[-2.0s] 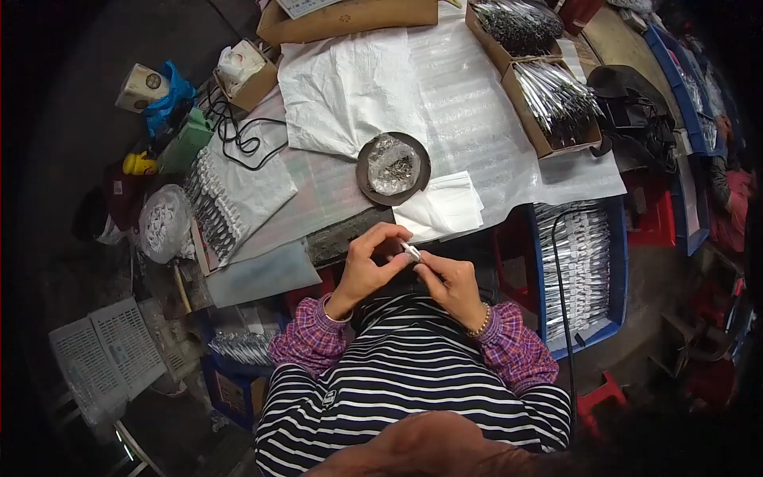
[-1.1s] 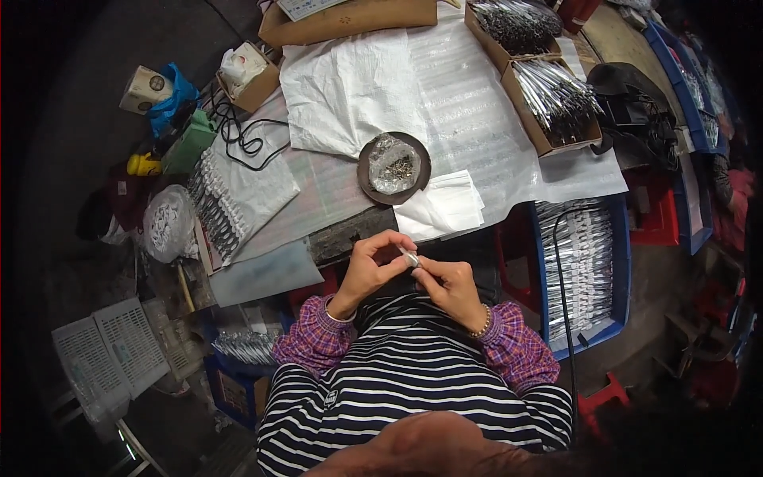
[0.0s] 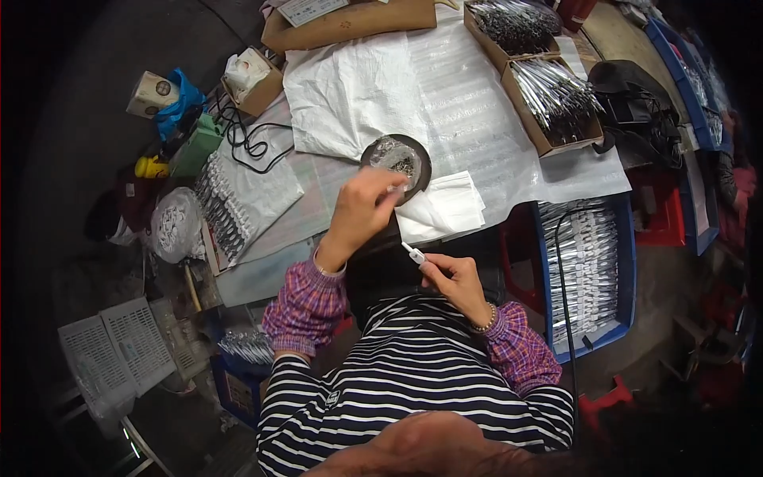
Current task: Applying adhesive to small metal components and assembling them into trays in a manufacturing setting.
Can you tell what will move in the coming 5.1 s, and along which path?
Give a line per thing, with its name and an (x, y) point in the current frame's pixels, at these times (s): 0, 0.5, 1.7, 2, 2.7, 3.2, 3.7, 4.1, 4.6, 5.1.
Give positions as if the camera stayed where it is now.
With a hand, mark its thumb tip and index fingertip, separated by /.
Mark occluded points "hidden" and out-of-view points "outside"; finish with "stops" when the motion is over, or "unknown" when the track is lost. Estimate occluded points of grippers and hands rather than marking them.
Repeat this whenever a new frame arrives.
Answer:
metal tweezers with white plastic tip: (416, 255) (417, 258) (420, 252) (420, 255) (418, 258) (414, 260) (426, 259) (408, 255) (402, 272) (396, 287)
left hand: (398, 194)/(403, 181) (396, 175)/(398, 170) (407, 258)/(410, 250) (408, 259)/(409, 251) (409, 261)/(406, 254) (403, 255)/(407, 246) (414, 259)/(418, 251) (395, 252)/(398, 246) (394, 272)/(395, 267) (383, 291)/(383, 280)
right hand: (424, 266)/(418, 261) (425, 267)/(420, 263) (425, 264)/(418, 253) (423, 266)/(417, 254) (421, 271)/(415, 258) (419, 271)/(410, 263) (427, 256)/(423, 264) (406, 249)/(408, 263) (396, 267)/(405, 278) (398, 283)/(397, 291)

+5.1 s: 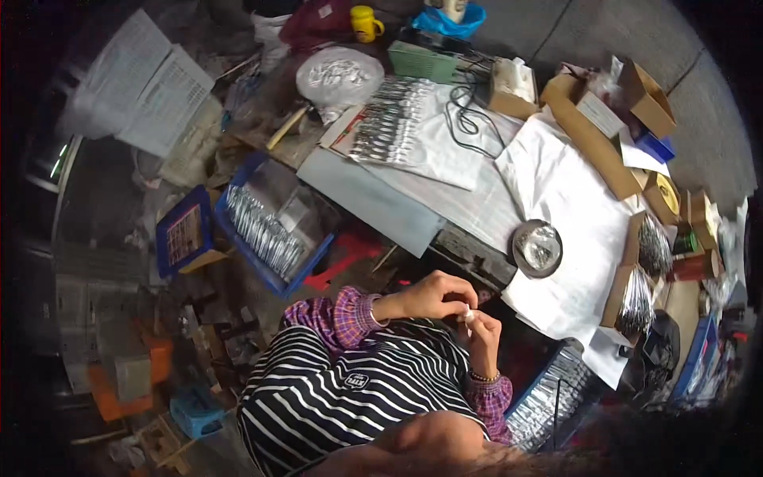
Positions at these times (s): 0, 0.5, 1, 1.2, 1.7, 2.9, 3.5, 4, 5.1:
metal tweezers with white plastic tip: (470, 317) (458, 308) (454, 298) (457, 288) (452, 276) (380, 173) (383, 170) (380, 171) (376, 166)
left hand: (465, 312)/(471, 305) (404, 181)/(409, 167) (400, 202)/(405, 198) (434, 267)/(443, 260) (448, 277)/(454, 274) (380, 178)/(388, 171) (383, 177)/(391, 169) (381, 175)/(387, 166) (427, 213)/(437, 216)
right hand: (471, 316)/(459, 320) (457, 311)/(450, 312) (452, 303)/(448, 295) (452, 299)/(458, 276) (452, 300)/(470, 271) (437, 313)/(437, 296) (436, 313)/(436, 296) (437, 316)/(437, 299) (620, 368)/(623, 364)

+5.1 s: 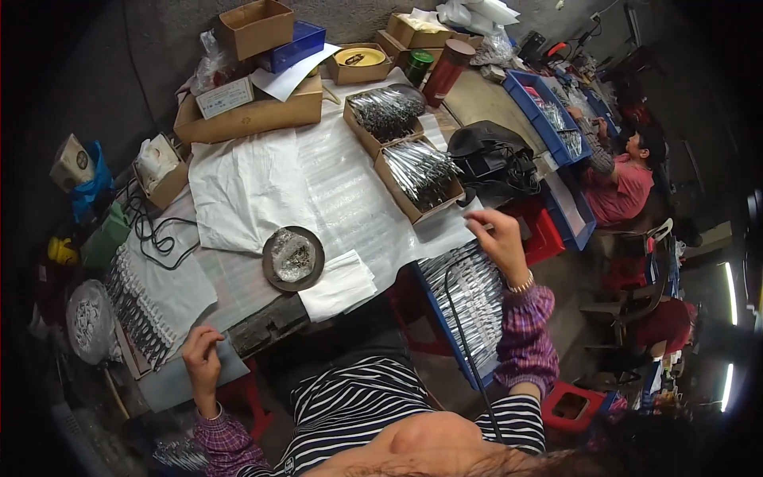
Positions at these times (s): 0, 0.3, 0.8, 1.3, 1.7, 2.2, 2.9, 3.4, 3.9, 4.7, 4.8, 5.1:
slim shiny metal strip: hidden hidden hidden hidden hidden hidden (418, 160) (433, 180) (525, 320) (325, 322) (322, 320) (310, 318)
left hand: (211, 344)/(216, 339) (228, 350)/(231, 344) (235, 347)/(238, 342) (237, 345)/(240, 340) (240, 345)/(242, 340) (241, 345)/(243, 340) (242, 345)/(244, 341) (240, 344)/(243, 339) (320, 351)/(325, 347) (307, 326)/(324, 314) (312, 328)/(327, 316) (333, 352)/(342, 337)
right hand: (469, 223)/(467, 217) (393, 186)/(408, 170) (397, 177)/(407, 168) (429, 195)/(436, 193) (415, 192)/(427, 196) (399, 194)/(408, 175) (404, 171)/(409, 170) (437, 180)/(436, 177) (526, 323)/(521, 319) (341, 316)/(335, 315) (338, 315)/(332, 313) (314, 324)/(315, 316)

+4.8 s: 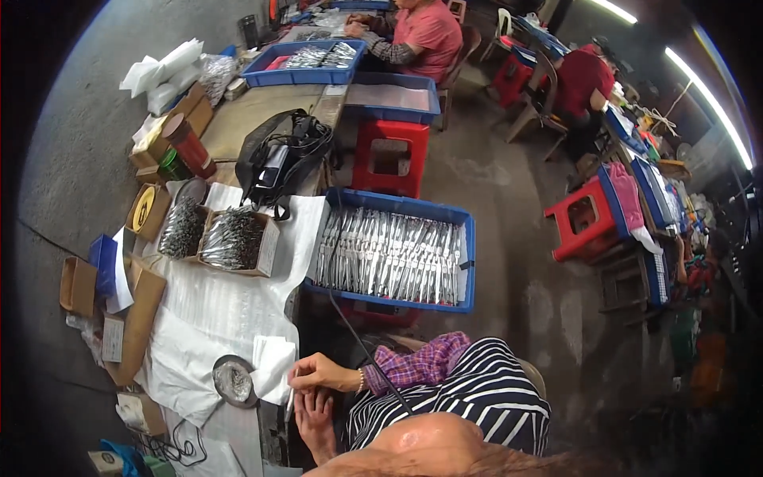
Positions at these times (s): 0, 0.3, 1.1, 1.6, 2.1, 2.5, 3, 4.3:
slim shiny metal strip: (290, 398) (273, 409) (300, 420) (312, 404) (311, 401) (309, 400) (304, 401) hidden
left hand: (296, 407)/(301, 386) (321, 410)/(320, 391) (300, 425)/(297, 415) (317, 408)/(300, 398) (319, 408)/(309, 399) (317, 407)/(306, 399) (310, 409)/(298, 398) unknown
right hand: (294, 385)/(292, 387) (280, 410)/(275, 405) (298, 416)/(294, 413) (313, 403)/(305, 400) (312, 401)/(314, 400) (309, 399)/(314, 401) (307, 395)/(307, 395) (307, 388)/(306, 388)

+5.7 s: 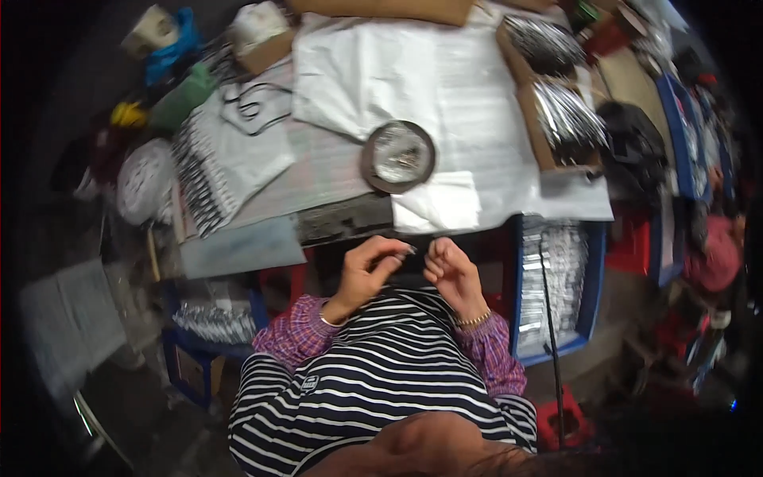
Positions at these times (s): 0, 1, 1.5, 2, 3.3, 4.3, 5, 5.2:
slim shiny metal strip: (403, 252) (400, 270) (402, 271) (404, 269) (399, 258) (379, 258) (384, 261) (386, 258)
left hand: (398, 262)/(404, 250) (189, 446)/(249, 420) (231, 446)/(245, 423) (201, 438)/(259, 412) (161, 192)/(156, 183) (240, 310)/(236, 305) (258, 318)/(254, 317) (251, 313)/(248, 312)
right hand: (451, 251)/(438, 253) (402, 262)/(387, 260) (402, 263)/(387, 259) (404, 261)/(390, 257) (400, 254)/(387, 251) (381, 260)/(371, 258) (386, 264)/(375, 260) (388, 261)/(378, 256)

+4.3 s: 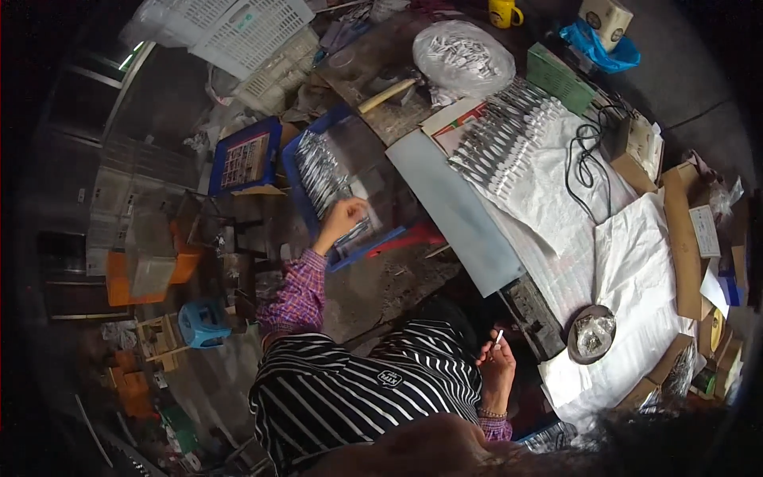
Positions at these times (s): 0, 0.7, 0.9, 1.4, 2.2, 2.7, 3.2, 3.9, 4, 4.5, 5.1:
slim shiny metal strip: (497, 341) (497, 347) (499, 347) (501, 348) (501, 345) (498, 344) (505, 354) (495, 358) (493, 358) (499, 357) (511, 360)
thin dark metal piece: hidden hidden hidden (362, 173) (372, 171) (401, 209) (487, 316) (481, 334) (481, 336) (483, 333) (495, 332)
left hand: (363, 212)/(364, 205) (353, 227)/(353, 223) (356, 218)/(357, 215) (367, 188)/(365, 171) (372, 178)/(373, 169) (408, 212)/(413, 209) (490, 332)/(491, 330) (480, 352)/(479, 349) (480, 353)/(478, 350) (482, 350)/(480, 346) (501, 343)/(500, 348)
right hand: (498, 345)/(492, 332) (497, 350)/(493, 337) (499, 350)/(496, 337) (501, 351)/(497, 339) (502, 348)/(497, 336) (497, 349)/(494, 334) (502, 360)/(503, 343) (485, 361)/(494, 347) (480, 360)/(491, 346) (491, 359)/(495, 346) (509, 364)/(508, 348)

